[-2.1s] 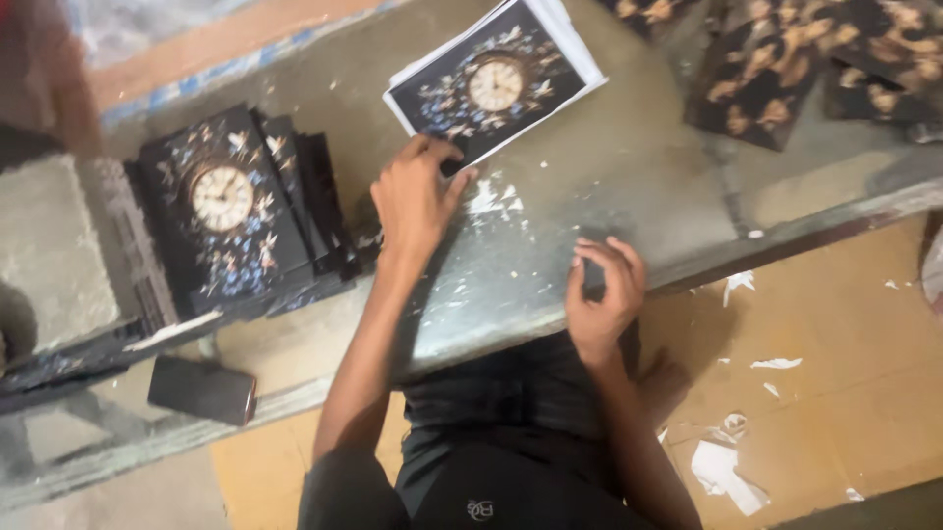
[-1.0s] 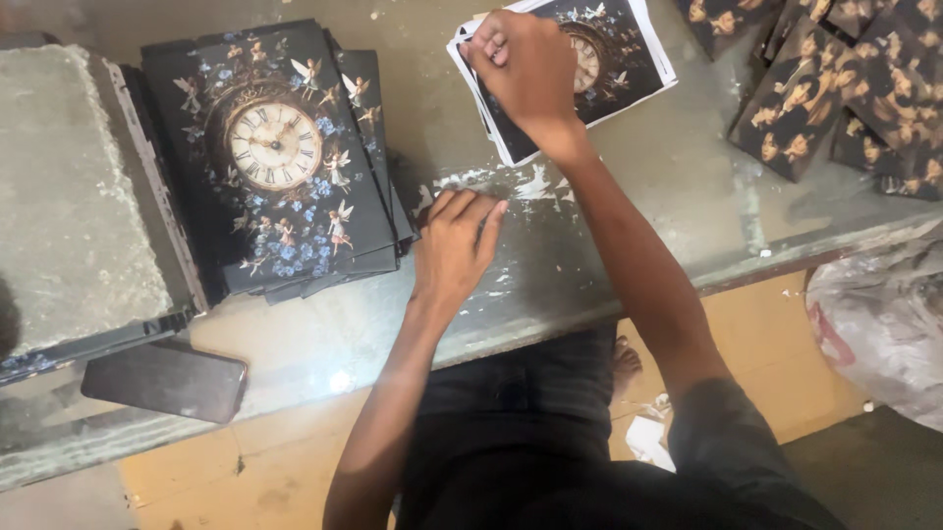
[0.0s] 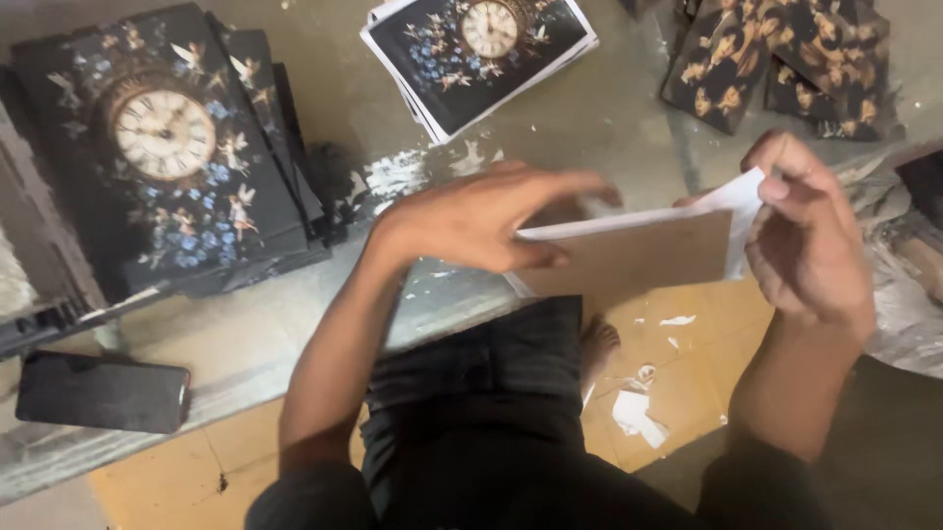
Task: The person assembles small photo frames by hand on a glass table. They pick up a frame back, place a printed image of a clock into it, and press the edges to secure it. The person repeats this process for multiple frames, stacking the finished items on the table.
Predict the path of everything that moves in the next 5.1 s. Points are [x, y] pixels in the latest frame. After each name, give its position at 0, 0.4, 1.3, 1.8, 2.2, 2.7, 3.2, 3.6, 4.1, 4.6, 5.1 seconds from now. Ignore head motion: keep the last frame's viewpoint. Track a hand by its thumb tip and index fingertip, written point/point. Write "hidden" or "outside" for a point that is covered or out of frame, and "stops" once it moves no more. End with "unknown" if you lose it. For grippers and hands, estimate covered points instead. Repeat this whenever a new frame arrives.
board with clock print: [634, 247] [574, 290] [549, 252] [544, 234] [547, 215] [540, 311] [547, 256] [533, 260] [515, 259] [521, 259] [531, 251]
left hand: [571, 270]/[603, 183] [549, 271]/[594, 228] [513, 239]/[539, 206] [458, 241]/[465, 211] [534, 186]/[487, 197] [550, 286]/[598, 219] [487, 233]/[546, 198] [472, 240]/[513, 206] [478, 254]/[503, 224] [479, 256]/[500, 233] [511, 275]/[505, 202]
right hand: [771, 176]/[766, 189] [650, 258]/[635, 228] [563, 244]/[564, 196] [580, 256]/[658, 193] [551, 261]/[674, 201] [578, 307]/[570, 293] [600, 228]/[609, 219] [608, 230]/[620, 221] [510, 278]/[524, 220] [502, 284]/[533, 221] [542, 285]/[612, 227]

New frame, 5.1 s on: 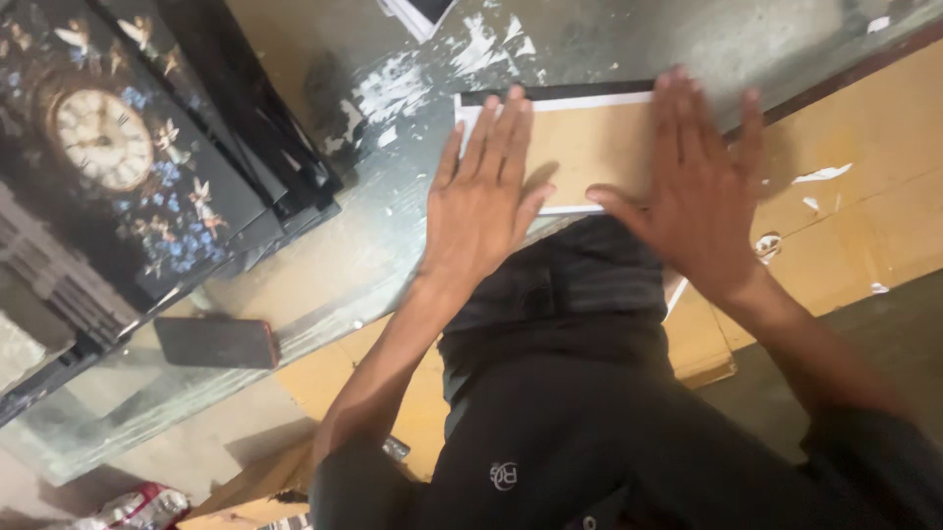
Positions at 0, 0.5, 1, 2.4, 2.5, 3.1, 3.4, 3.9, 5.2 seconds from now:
board with clock print: [572, 152] [496, 111] [491, 112] [583, 114] [583, 114] [617, 122] [614, 126] [625, 132] [601, 142]
left hand: [552, 188]/[519, 105] [472, 142]/[398, 83] [473, 141]/[378, 97] outside/[556, 12] outside/[548, 7] [579, 27]/[587, 22] [585, 28]/[595, 13] [603, 109]/[627, 43] outside
right hand: [589, 191]/[672, 88] [525, 192]/[545, 104] [528, 169]/[530, 111] [673, 6]/[642, 18] [666, 7]/[642, 12] [714, 56]/[681, 31] [694, 54]/[681, 25] [676, 72]/[691, 33] [601, 143]/[731, 23]

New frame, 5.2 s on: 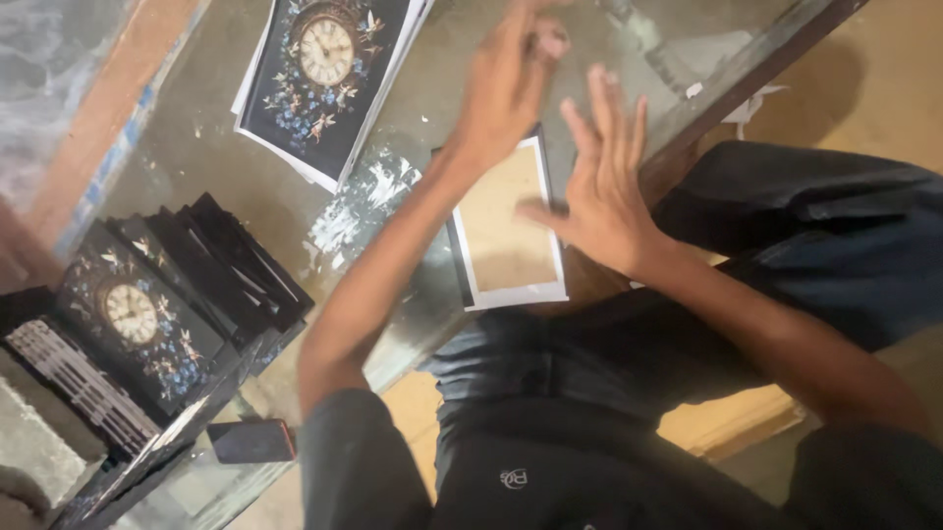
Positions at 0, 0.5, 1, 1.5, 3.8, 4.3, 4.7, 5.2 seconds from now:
board with clock print: [504, 221] [474, 93] [478, 192] [470, 193] [497, 224] [476, 229] [88, 389] [102, 369]
left hand: [557, 47]/outside [414, 138]/[420, 128] [423, 134]/[459, 135] [431, 130]/[447, 117] [552, 83]/[562, 42] [520, 122]/[488, 112] [101, 420]/[54, 414] [228, 287]/[153, 295]
right hand: [517, 216]/[568, 103] [572, 161]/[686, 49] [568, 96]/[537, 116] [532, 95]/[521, 92] [521, 205]/[581, 76] [526, 248]/[526, 120] [553, 156]/[534, 106] [497, 186]/[475, 135]

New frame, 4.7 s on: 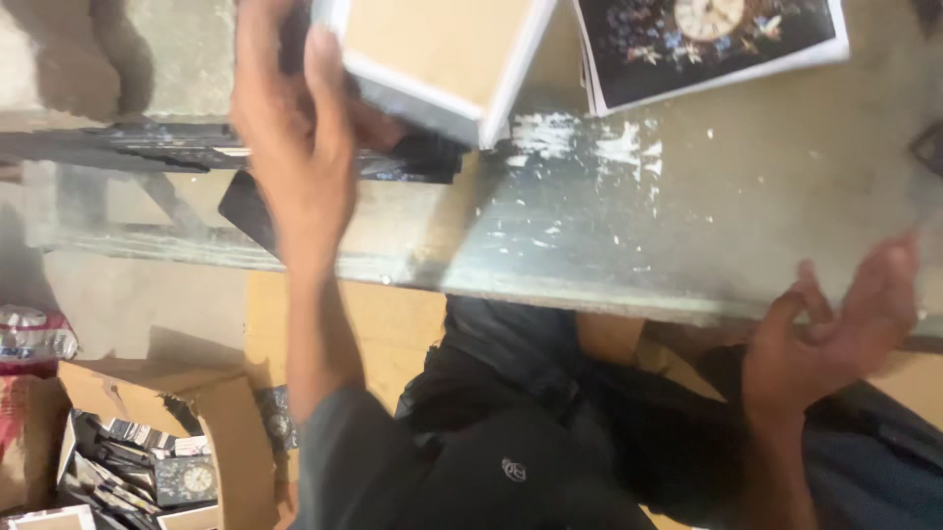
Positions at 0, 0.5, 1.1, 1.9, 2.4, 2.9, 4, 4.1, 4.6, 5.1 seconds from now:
board with clock print: [435, 37] [452, 33] [478, 2] stops
board with clock print: [707, 29] [707, 29] outside outside outside outside outside outside [798, 215] [711, 324]
left hand: [344, 60]/[308, 1] [529, 101]/[471, 29] [886, 35]/[899, 1] outside [923, 51]/[918, 4] outside outside outside [771, 13]/[807, 1] [653, 306]/[723, 286]
right hand: [795, 296]/[884, 266] [749, 272]/[812, 232] [758, 267]/[847, 209] [840, 241]/[930, 189] [836, 216]/[934, 158] [857, 218]/[920, 164] [869, 197]/outside [901, 194]/outside [830, 307]/[862, 299] [763, 333]/[782, 295]

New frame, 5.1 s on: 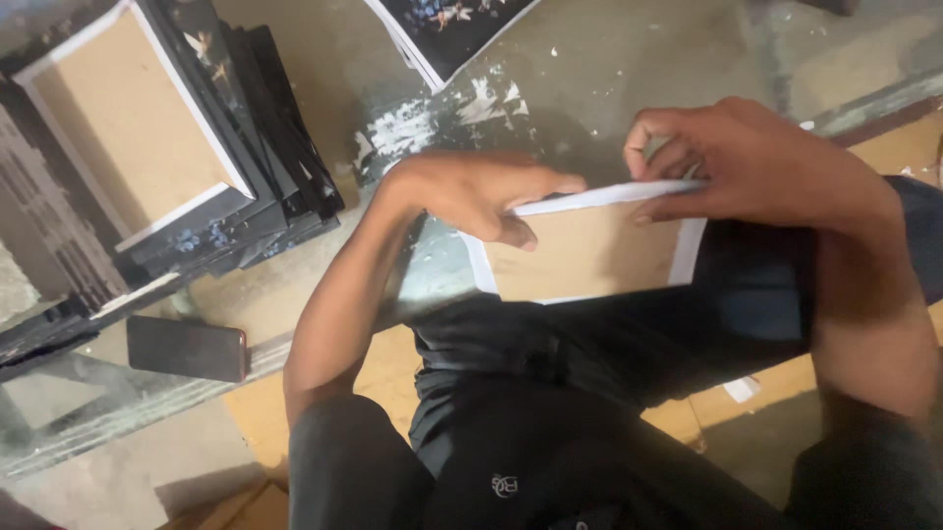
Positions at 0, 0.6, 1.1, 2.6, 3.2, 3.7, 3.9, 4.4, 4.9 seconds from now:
board with clock print: [586, 243] [578, 168] [572, 164] [568, 169] [555, 175] [570, 153] [568, 217] [606, 160] [603, 163]
left hand: [535, 249]/[587, 193] [517, 160]/[545, 101] [528, 171]/[549, 131] [563, 219]/[518, 125] [511, 121]/[494, 114] [475, 137]/outside [523, 186]/[596, 62] [521, 155]/[570, 98] [509, 171]/[534, 137]
right hand: [636, 223]/[635, 177] [632, 107]/[616, 91] [574, 161]/[558, 111] [542, 220]/[590, 110] [535, 232]/[617, 113] [623, 234]/[622, 219] [640, 227]/[638, 222] [672, 142]/[649, 97] [598, 193]/[618, 110]

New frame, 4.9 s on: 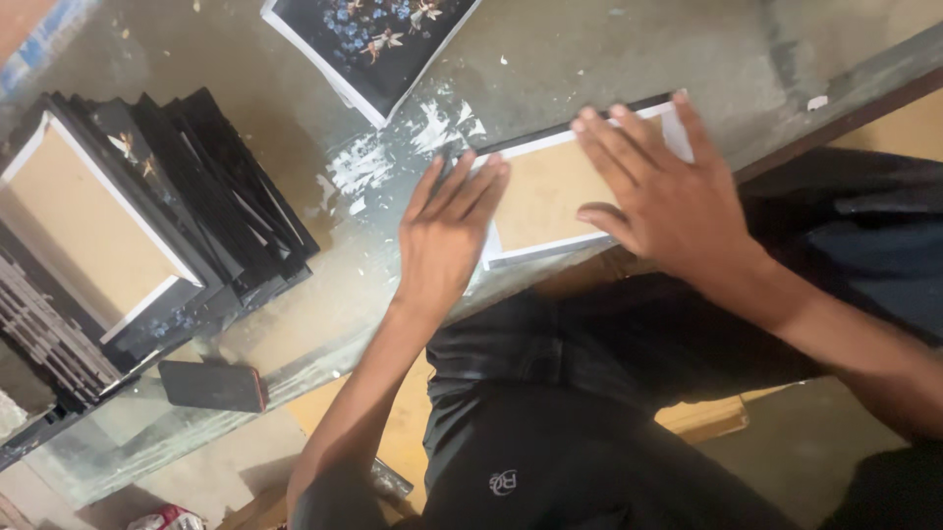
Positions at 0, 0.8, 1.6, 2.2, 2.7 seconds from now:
board with clock print: [575, 184] [573, 193] [599, 179] [562, 207] [559, 212]
left hand: [479, 207]/[497, 169] [529, 224]/[521, 224] [511, 145]/[538, 142] [488, 130]/[513, 137] [498, 135]/[512, 133]
right hand: [576, 214]/[582, 125] [614, 202]/[734, 66] [684, 69]/[653, 84] [639, 119]/[634, 109] [631, 124]/[626, 113]

